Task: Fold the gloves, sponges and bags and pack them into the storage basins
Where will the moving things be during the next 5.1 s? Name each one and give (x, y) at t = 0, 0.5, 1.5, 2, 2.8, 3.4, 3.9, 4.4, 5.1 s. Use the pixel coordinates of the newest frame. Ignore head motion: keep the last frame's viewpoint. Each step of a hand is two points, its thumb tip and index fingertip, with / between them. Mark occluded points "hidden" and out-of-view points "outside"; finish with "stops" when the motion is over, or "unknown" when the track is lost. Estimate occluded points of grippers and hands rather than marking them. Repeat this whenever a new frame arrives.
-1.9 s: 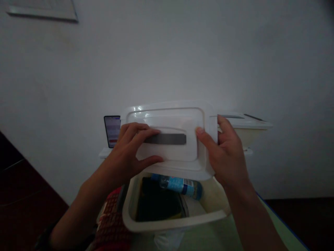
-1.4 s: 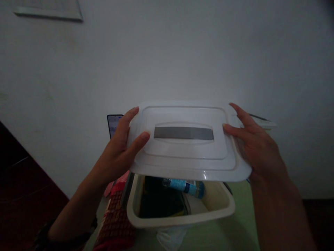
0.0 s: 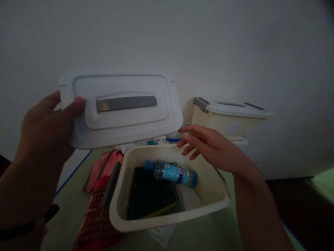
white lid with grey handle: (125, 108) (139, 114) (172, 131) (178, 164) (176, 166) (174, 169) (172, 168) (168, 171) (167, 174)
left hand: (87, 102)/(82, 96) (105, 106)/(97, 94) unknown
right hand: (184, 137)/(177, 134) (172, 162)/(167, 156) (217, 112)/(219, 92) (208, 130)/(198, 128) (203, 136)/(196, 141) (199, 141)/(196, 143) (198, 143)/(195, 146) (204, 148)/(197, 143) (206, 154)/(201, 148)

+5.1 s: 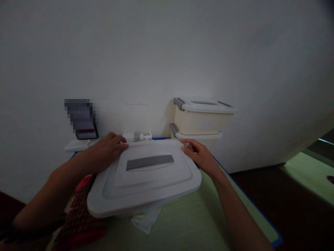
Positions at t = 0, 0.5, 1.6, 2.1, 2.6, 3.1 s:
left hand: (129, 145)/(129, 144) (155, 177)/(155, 150) (142, 186)/(141, 151) (142, 186)/(141, 151) (136, 174)/(137, 149) (107, 156)/(112, 158)
right hand: (183, 148)/(180, 144) (181, 162)/(172, 149) (186, 151)/(180, 155) (183, 147)/(177, 155) (181, 149)/(178, 157) (181, 148)/(174, 155)

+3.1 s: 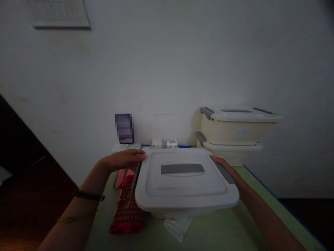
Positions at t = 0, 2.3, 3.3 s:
white lid with grey handle: (184, 174) (182, 173) (273, 181)
cream plastic storage bin: (184, 212) (186, 213) (256, 225)
left hand: (146, 158)/(147, 160) (141, 166)/(158, 155) (206, 163)/(202, 150)
right hand: (210, 157)/(203, 163) (212, 157)/(208, 166) (274, 167)/(264, 175)

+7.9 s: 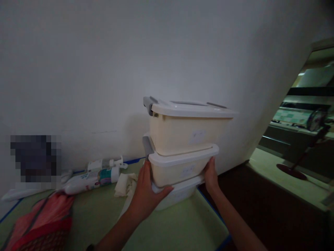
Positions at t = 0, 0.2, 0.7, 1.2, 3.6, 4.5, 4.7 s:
white lid with grey handle: (183, 186) (177, 173) (167, 158) (166, 154) hidden (153, 160) (153, 160)
cream plastic storage bin: (177, 196) (173, 184) (164, 167) (163, 163) hidden (153, 168) (153, 168)
cream lidded storage box with grey latches: (182, 167) (176, 156) (166, 144) (165, 142) (154, 143) stops
cream lidded storage box with grey latches: (188, 128) (180, 122) (167, 115) (166, 115) (111, 179) (112, 207) (114, 209)
left hand: (169, 185)/(151, 158) (165, 173)/(148, 150) (158, 158)/(143, 141) (157, 154)/(144, 139) unknown
right hand: (208, 156)/(197, 153) (192, 152)/(192, 149) unknown

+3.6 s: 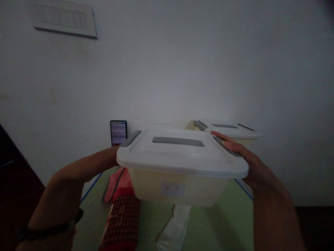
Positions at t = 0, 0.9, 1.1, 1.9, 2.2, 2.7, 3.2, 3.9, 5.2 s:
cream lidded storage box with grey latches: (180, 166) (178, 192) (180, 195) (179, 195) (179, 195) (179, 195) (179, 195) (177, 194) (172, 193)
right hand: (222, 142)/(211, 134) (200, 169)/(196, 161) (201, 167)/(197, 161) (182, 170)/(179, 162) (182, 170)/(179, 162) (182, 171)/(178, 162) (176, 184)/(174, 171) (173, 183)/(183, 178) (210, 175)/(203, 172)

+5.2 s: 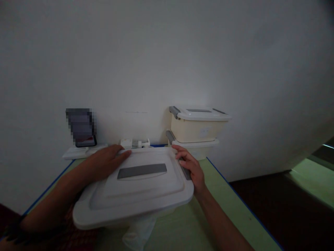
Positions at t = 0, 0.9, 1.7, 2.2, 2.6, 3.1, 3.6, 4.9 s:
left hand: (130, 153)/(126, 155) (130, 153)/(127, 153) (139, 168)/(146, 157) (139, 167)/(146, 157) (134, 171)/(137, 169) (104, 187)/(115, 162) (108, 197)/(119, 165) (116, 190)/(123, 157)
right hand: (181, 162)/(174, 159) (178, 166)/(173, 148) (178, 163)/(171, 157) (182, 163)/(174, 169) (183, 158)/(181, 160) (145, 184)/(143, 171) (127, 184)/(144, 175) (134, 169)/(134, 164)

